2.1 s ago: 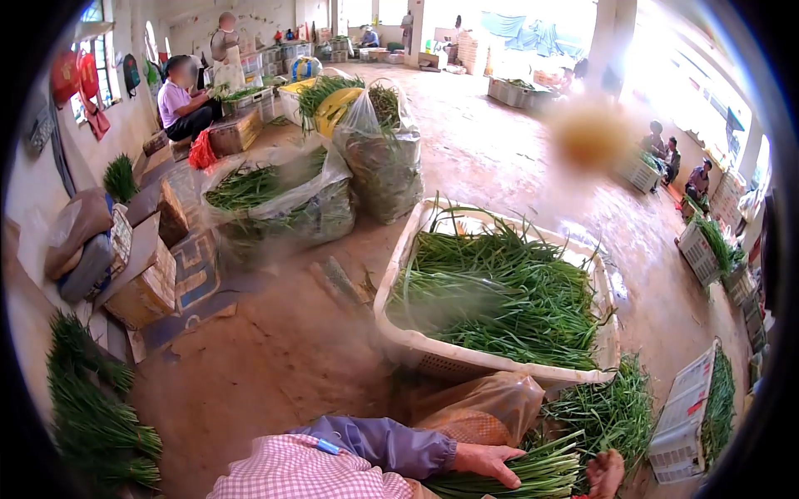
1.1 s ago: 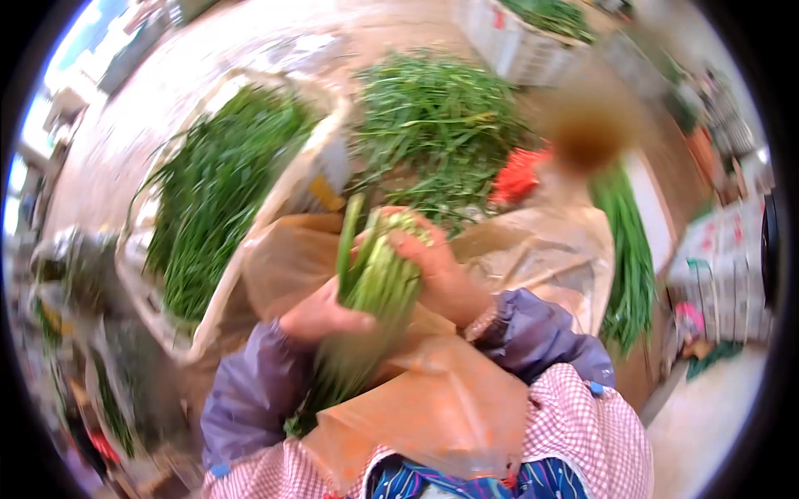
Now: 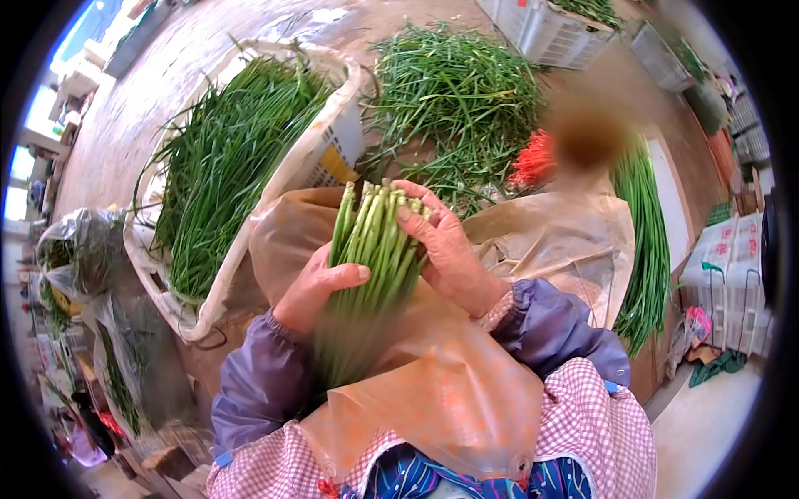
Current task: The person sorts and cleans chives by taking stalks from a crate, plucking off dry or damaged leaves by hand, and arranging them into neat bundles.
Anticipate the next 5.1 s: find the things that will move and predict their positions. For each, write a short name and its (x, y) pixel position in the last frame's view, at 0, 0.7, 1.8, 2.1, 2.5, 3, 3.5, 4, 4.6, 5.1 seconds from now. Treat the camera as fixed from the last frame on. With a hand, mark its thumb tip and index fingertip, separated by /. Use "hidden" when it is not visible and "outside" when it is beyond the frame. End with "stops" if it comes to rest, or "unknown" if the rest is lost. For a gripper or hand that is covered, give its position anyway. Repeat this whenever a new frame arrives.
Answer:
bunch of green chives: (367, 281) (360, 284) (355, 286) (356, 280) (368, 282) (358, 305) (368, 295) (366, 296) (361, 292) (376, 291)
left hand: (367, 273)/(381, 240) (342, 259)/(372, 246) (359, 270)/(365, 233) (341, 267)/(356, 230) (359, 268)/(367, 220) (372, 288)/(394, 250) (369, 288)/(390, 257) (360, 286)/(386, 256) (365, 280)/(379, 240) (388, 285)/(379, 230)
right hand: (401, 209)/(394, 186) (404, 252)/(412, 231) (368, 238)/(374, 231) (490, 144)/(483, 137) (425, 191)/(389, 183) (372, 222)/(350, 210) (396, 212)/(386, 222) (389, 229)/(393, 245) (398, 264)/(378, 219) (362, 213)/(354, 173)

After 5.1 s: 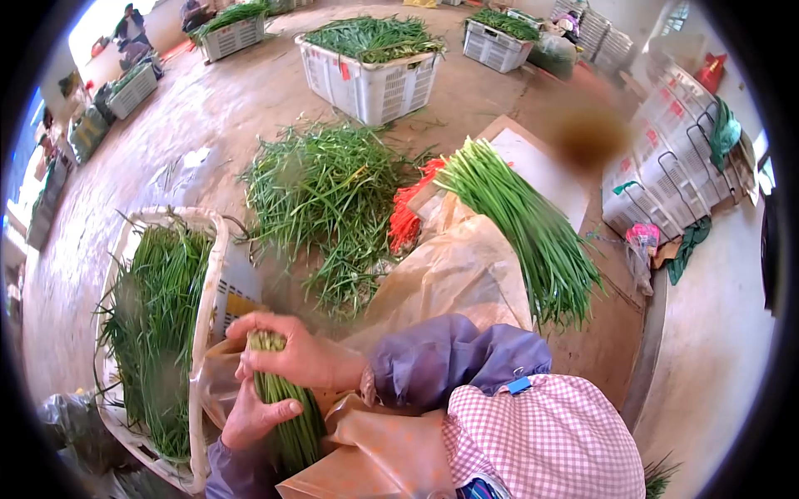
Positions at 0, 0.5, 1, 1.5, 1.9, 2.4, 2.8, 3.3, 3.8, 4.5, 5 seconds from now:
bunch of green chives: (287, 405) (331, 182) (190, 424) (307, 425) (276, 433) (275, 432) (283, 427) (281, 436) (291, 423) (296, 418) (281, 429)
left hand: (292, 398)/(276, 358) (257, 399)/(224, 340) (194, 441)/(202, 334) (317, 418)/(312, 382) (278, 425)/(269, 391) (282, 428)/(270, 389) (289, 426)/(283, 383) (288, 424)/(284, 392) (304, 418)/(299, 385) (304, 409)/(296, 384) (298, 415)/(292, 383)
right hand: (246, 356)/(230, 329) (339, 77)/(340, 47) (161, 327)/(156, 295) (253, 333)/(260, 337) (400, 122)/(397, 123) (290, 237)/(286, 238) (424, 97)/(420, 100) (241, 382)/(227, 357) (281, 272)/(277, 274) (453, 104)/(456, 99) (233, 386)/(224, 334)

